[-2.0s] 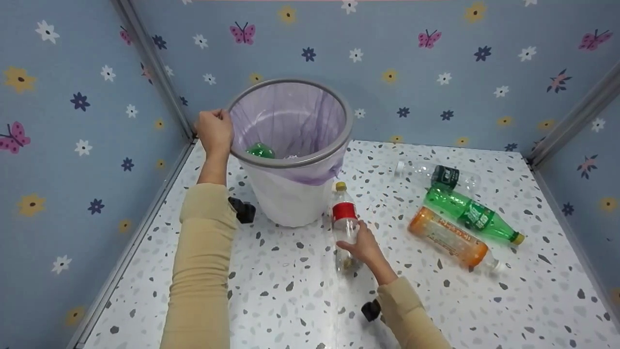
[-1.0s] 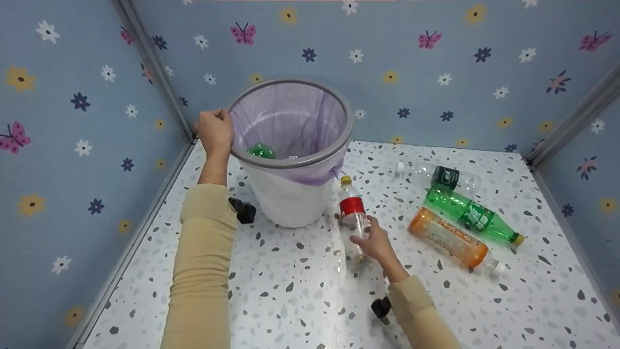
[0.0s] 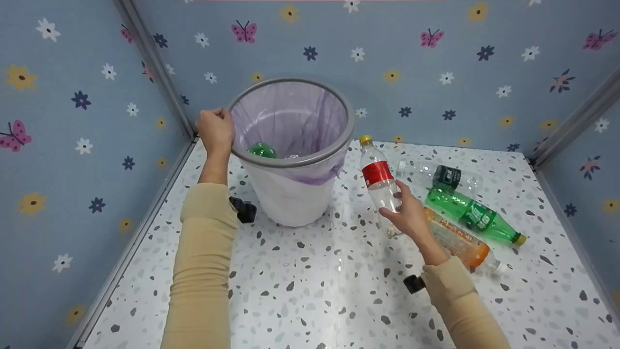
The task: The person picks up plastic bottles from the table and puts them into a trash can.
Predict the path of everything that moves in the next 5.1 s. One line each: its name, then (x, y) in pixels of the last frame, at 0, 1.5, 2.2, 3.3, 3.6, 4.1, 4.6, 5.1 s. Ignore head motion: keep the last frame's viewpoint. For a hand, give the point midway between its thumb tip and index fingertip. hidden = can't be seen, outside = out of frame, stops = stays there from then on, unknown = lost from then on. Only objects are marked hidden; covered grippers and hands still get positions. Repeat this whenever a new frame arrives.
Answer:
clear bottle with red label and yellow cap: (381, 183) (372, 114) (325, 89) (291, 80) (289, 84) (286, 135) stops
right hand: (380, 190) (377, 128) (338, 101) (301, 90) (298, 96) (302, 96) (315, 104) (335, 118)

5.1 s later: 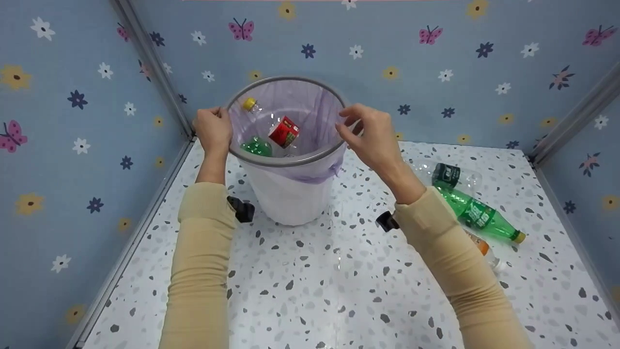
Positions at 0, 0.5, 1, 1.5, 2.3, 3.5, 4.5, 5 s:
orange-labeled bottle with white cap: (480, 247) (480, 247) (480, 247) (480, 247) (480, 247) (452, 236) (445, 222) (434, 192)
right hand: (333, 117) (355, 140) (377, 167) (399, 189) (426, 212) (439, 228) (432, 212) (427, 188)

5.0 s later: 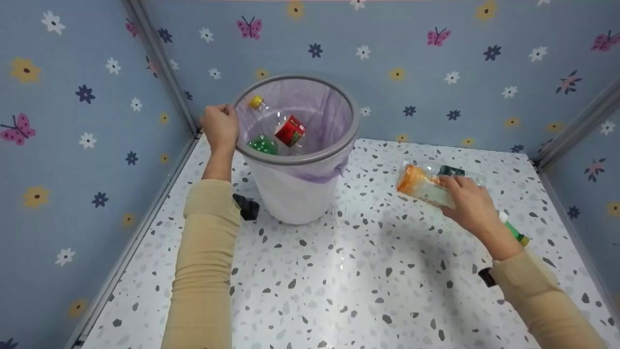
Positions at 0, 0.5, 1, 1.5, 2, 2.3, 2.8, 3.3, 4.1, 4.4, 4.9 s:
orange-labeled bottle with white cap: (443, 193) (436, 161) (415, 133) (379, 110) (333, 93) (310, 87) (293, 87) (295, 95) (287, 134) stops
right hand: (432, 190) (425, 156) (403, 130) (369, 107) (323, 92) (301, 84) (285, 86) (293, 90) (335, 102) (358, 111) (393, 135)

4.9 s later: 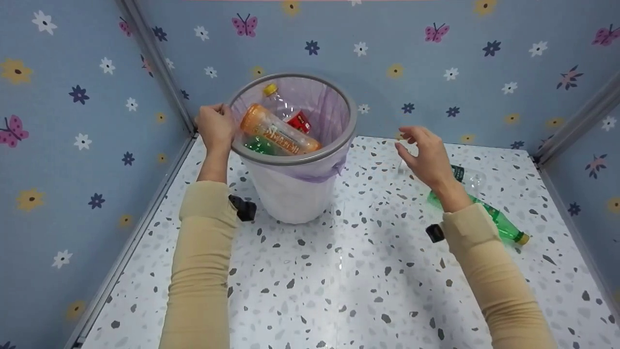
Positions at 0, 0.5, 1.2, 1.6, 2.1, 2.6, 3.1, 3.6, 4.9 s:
green soda bottle with yellow cap: (486, 214) (486, 214) (486, 214) (486, 214) (474, 209) (474, 210) (473, 211) (472, 213) (460, 195)
right hand: (391, 134) (423, 157) (453, 188) (462, 200) (468, 206) (471, 210) (473, 212) (471, 212) (462, 196)

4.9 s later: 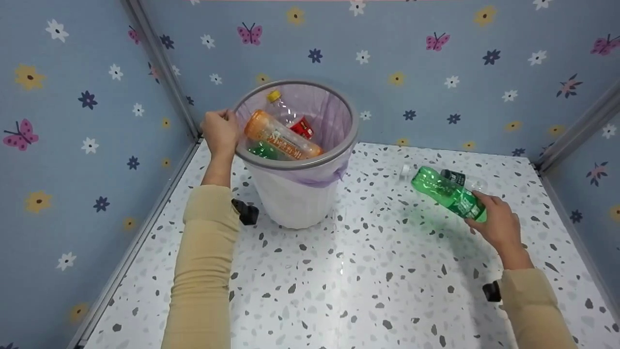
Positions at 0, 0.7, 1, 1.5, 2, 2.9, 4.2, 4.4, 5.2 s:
green soda bottle with yellow cap: (459, 199) (444, 174) (439, 162) (423, 135) (391, 112) (327, 85) (286, 86) (290, 91) (293, 110)
right hand: (463, 202) (448, 177) (444, 165) (427, 138) (396, 116) (337, 88) (293, 92) (297, 99) (317, 101)

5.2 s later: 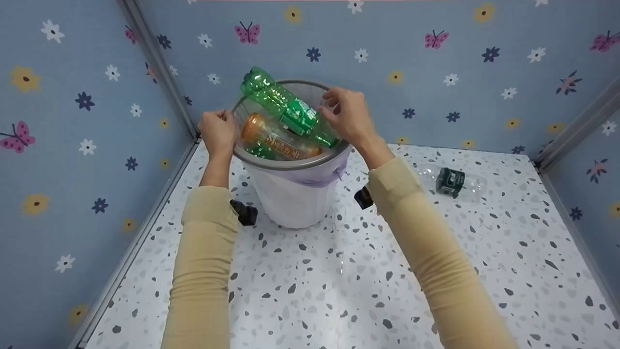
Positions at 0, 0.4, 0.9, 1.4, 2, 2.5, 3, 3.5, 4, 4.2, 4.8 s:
clear water bottle with dark green label: (444, 180) (444, 180) (444, 180) (444, 180) (444, 180) (441, 173) (441, 173) (437, 173) stops
right hand: (315, 101) (340, 101) (376, 119) (408, 141) (425, 161) (437, 173) (442, 178) stops

